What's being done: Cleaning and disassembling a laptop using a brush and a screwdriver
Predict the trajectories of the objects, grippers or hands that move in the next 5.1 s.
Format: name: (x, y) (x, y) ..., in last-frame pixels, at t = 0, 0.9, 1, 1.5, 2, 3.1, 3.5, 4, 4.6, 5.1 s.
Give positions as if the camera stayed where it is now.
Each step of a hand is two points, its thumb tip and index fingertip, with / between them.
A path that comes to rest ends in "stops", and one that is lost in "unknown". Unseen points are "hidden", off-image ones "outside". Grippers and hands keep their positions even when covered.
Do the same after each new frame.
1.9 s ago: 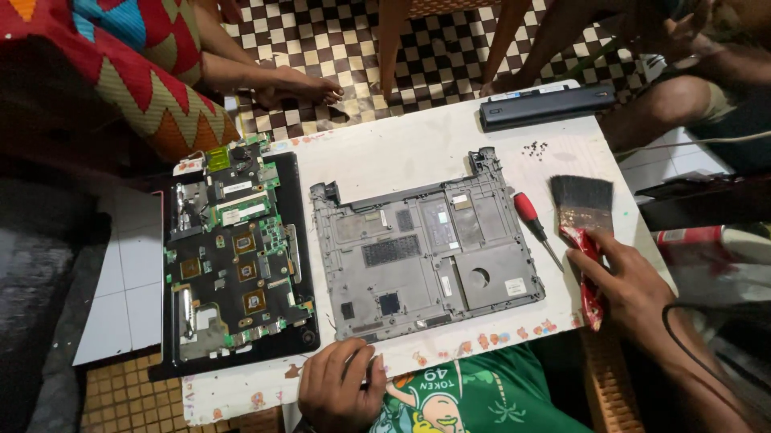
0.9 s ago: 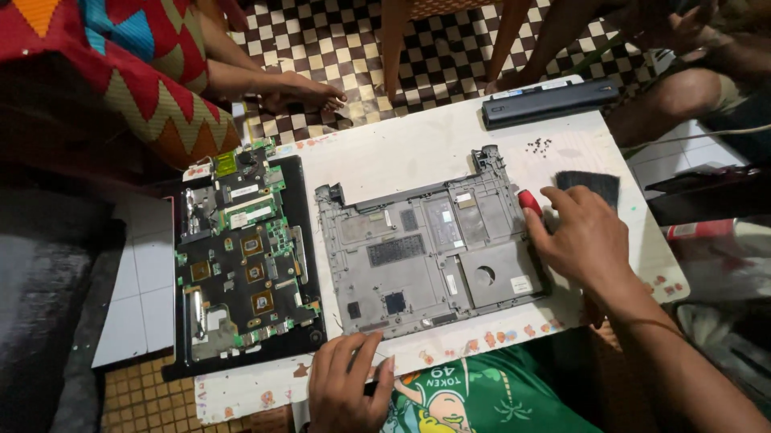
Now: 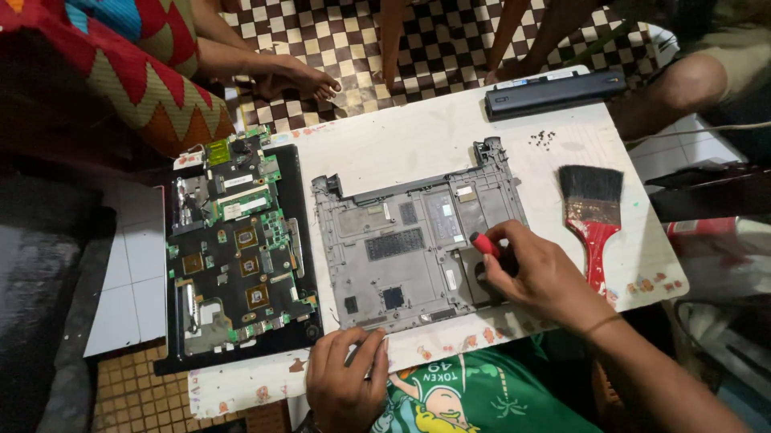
red-handled screwdriver: (492, 249) (490, 245) (491, 244) (487, 244) (484, 245) (413, 203) (314, 144) (305, 153) (298, 155) (286, 163)
left hand: (382, 339)/(382, 331) (391, 344)/(387, 342) (392, 345)/(390, 345) (391, 349)/(391, 347) (361, 297)/(344, 274) (337, 211)/(336, 189) (336, 210)/(333, 188) (335, 209)/(332, 191) (336, 209)/(332, 190) (343, 189)/(337, 177)
right hand: (486, 262)/(492, 243) (490, 260)/(499, 240) (492, 258)/(501, 238) (490, 257)/(494, 239) (488, 257)/(493, 241) (425, 215)/(420, 178) (340, 137)/(342, 100) (330, 150)/(329, 119) (330, 153)/(321, 123) (320, 170)/(302, 137)

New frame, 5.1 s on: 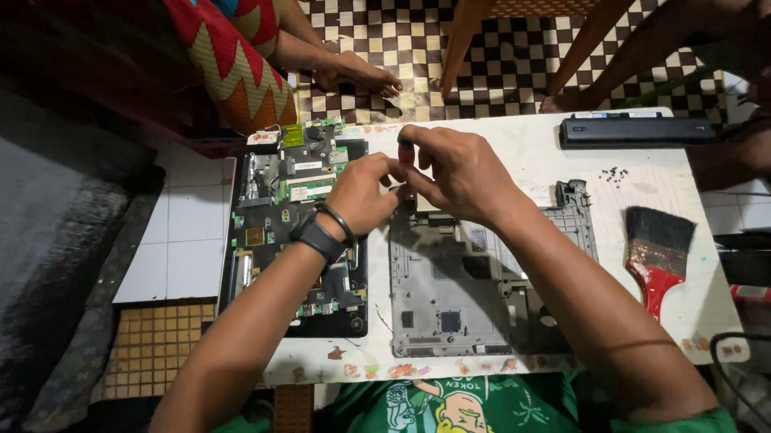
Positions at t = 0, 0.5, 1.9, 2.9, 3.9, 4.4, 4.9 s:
red-handled screwdriver: (406, 159) (409, 158) (402, 160) (410, 161) (409, 162) (408, 166) (529, 163)
left hand: (408, 190)/(405, 177) (407, 185)/(405, 185) (406, 177)/(403, 170) (414, 171)/(409, 163) (418, 182)/(408, 168) (414, 165)/(407, 158) (451, 189)/(448, 174)
right hand: (403, 168)/(394, 134) (398, 161)/(418, 162) (413, 170)/(385, 148) (407, 162)/(411, 137) (410, 172)/(404, 157) (413, 156)/(412, 151) (548, 142)/(555, 143)

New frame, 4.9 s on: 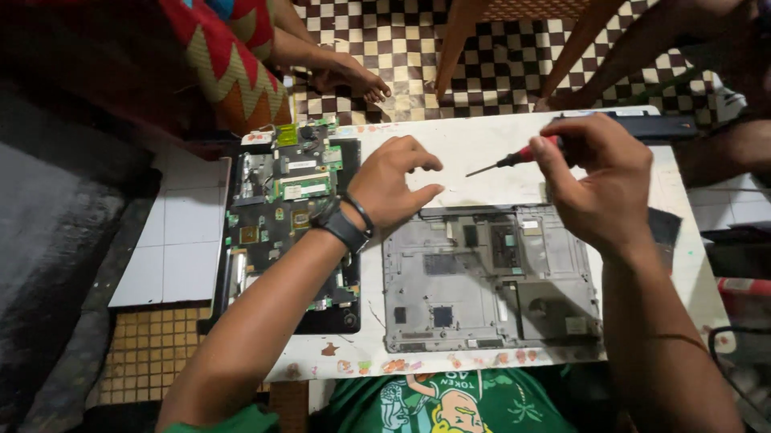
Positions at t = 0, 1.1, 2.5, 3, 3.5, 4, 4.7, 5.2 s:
red-handled screwdriver: (516, 158) (733, 164) (621, 178) (617, 181) (557, 263) (481, 290) (482, 290) (495, 292)
left hand: (443, 186)/(440, 171) (570, 182)/(569, 195) outside (396, 211)/(393, 196) (396, 200)/(389, 203) (396, 206)/(390, 205) (399, 199)/(394, 199) (397, 198)/(397, 201)
right hand: (534, 136)/(541, 138) outside (655, 160)/(659, 160) (643, 166)/(650, 164) (556, 225)/(545, 229) (475, 250)/(476, 259) (477, 248)/(476, 261) (489, 231)/(480, 248)

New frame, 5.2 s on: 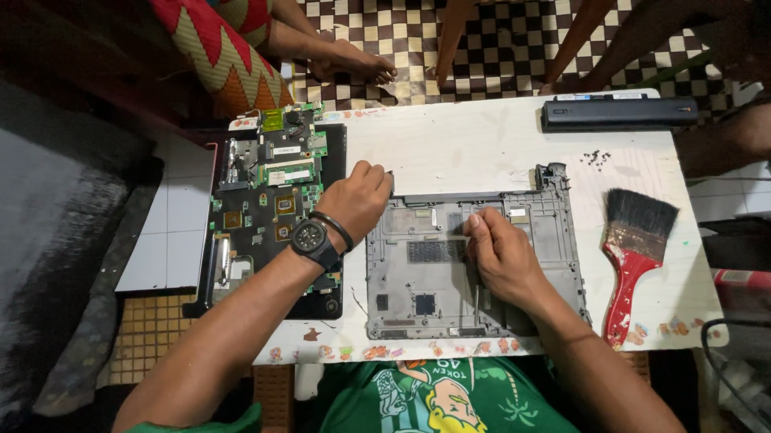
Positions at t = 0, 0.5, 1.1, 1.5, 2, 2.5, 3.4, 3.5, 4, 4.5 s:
red-handled paintbrush: (635, 248) (635, 248) (635, 248) (641, 251) (651, 257) (509, 312) (520, 281) (490, 317) (502, 308) (483, 302)
red-handled screwdriver: (477, 279) (477, 278) (580, 240) (635, 273) (639, 294) (552, 342) (560, 312) (539, 337) (550, 332) (538, 326)
small black plastic laptop part: (389, 180) (389, 181) (427, 232) (429, 250) (434, 248) (438, 260) (430, 247) (431, 246) hidden hidden
left hand: (382, 183)/(382, 186) (378, 181)/(378, 183) (422, 240)/(432, 220) (412, 254)/(433, 248) (423, 256)/(428, 248) (427, 257)/(441, 236) (420, 251)/(435, 242) (421, 250)/(437, 239) (413, 250)/(434, 242) (405, 245)/(427, 236)
right hand: (472, 217)/(464, 235) (470, 220)/(467, 235) (585, 214)/(557, 222) (610, 267)/(658, 274) (619, 290)/(652, 267) (530, 340)/(526, 307) (529, 319)/(520, 292) (522, 330)/(512, 294) (526, 321)/(512, 299) (518, 319)/(513, 286)

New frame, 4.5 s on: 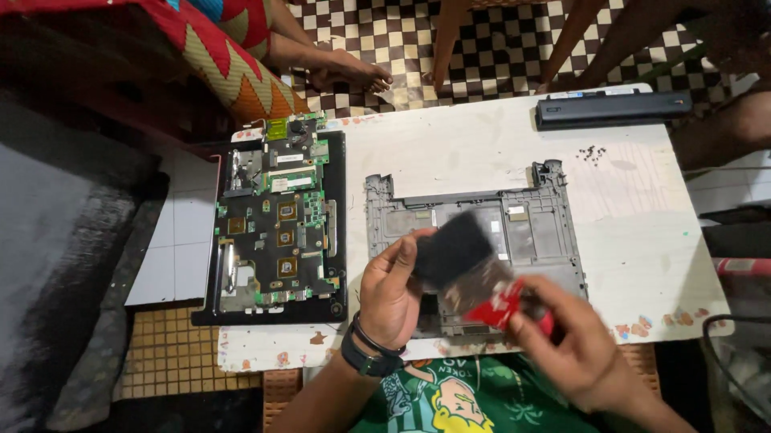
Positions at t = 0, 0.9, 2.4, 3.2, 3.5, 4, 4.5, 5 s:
red-handled paintbrush: (481, 290) (528, 271) (499, 275) (493, 283) (490, 290) (510, 280) (498, 280) (498, 287)
red-handled screwdriver: (541, 319) (579, 315) (552, 309) (547, 314) (543, 321) (562, 313) (548, 312) (553, 315)
small black plastic laptop part: hidden (433, 263) (425, 256) (420, 254) (421, 253) (422, 249) (421, 251) (376, 245)
left hand: (407, 244)/(429, 235) (440, 276)/(426, 237) (435, 273)/(425, 237) (430, 265)/(420, 239) (424, 263)/(418, 234) (415, 257)/(408, 245) (422, 263)/(412, 248) (427, 271)/(421, 253)
right hand: (521, 312)/(515, 280) (549, 322)/(543, 285) (530, 308)/(519, 272) (528, 312)/(517, 283) (522, 320)/(508, 282) (535, 313)/(530, 275) (527, 312)/(522, 277) (531, 310)/(521, 281)

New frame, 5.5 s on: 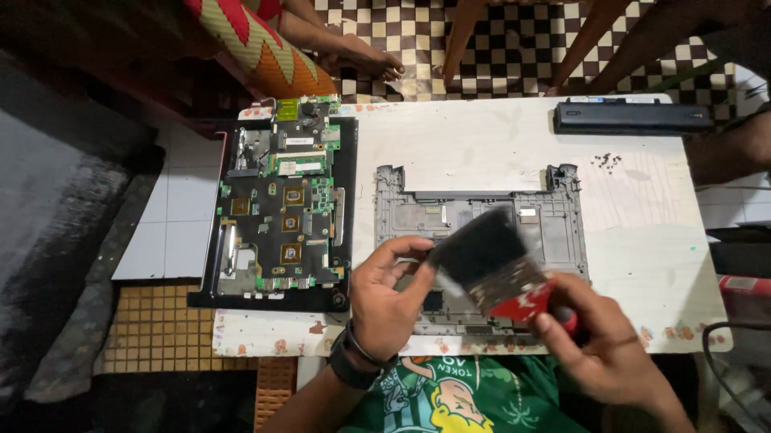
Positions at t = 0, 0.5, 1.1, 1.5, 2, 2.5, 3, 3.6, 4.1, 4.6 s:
red-handled paintbrush: (508, 289) (526, 257) (526, 253) (586, 220) (663, 240) (642, 255) (649, 244) stops
red-handled screwdriver: (565, 320) (574, 290) (582, 284) (623, 261) (635, 270) (649, 281) (660, 290) (706, 167) (607, 147) (603, 150)
small black plastic laptop part: (341, 228) (296, 219) (285, 203) (290, 205) (297, 207) stops
left hand: (439, 264)/(433, 247) (298, 227)/(296, 210) (285, 202)/(291, 202) (311, 208)/(306, 199) (463, 351)/(473, 299) (444, 338)/(471, 304) (441, 338)/(470, 308) (451, 344)/(466, 302) stops
right hand: (540, 315)/(532, 278) (553, 287)/(555, 258) (561, 278)/(564, 250) (602, 253)/(618, 228) (641, 279)/(654, 245) (621, 293)/(636, 267) (649, 272)/(661, 245) (705, 138)/(683, 154) (601, 120)/(623, 131) (596, 124)/(617, 133)

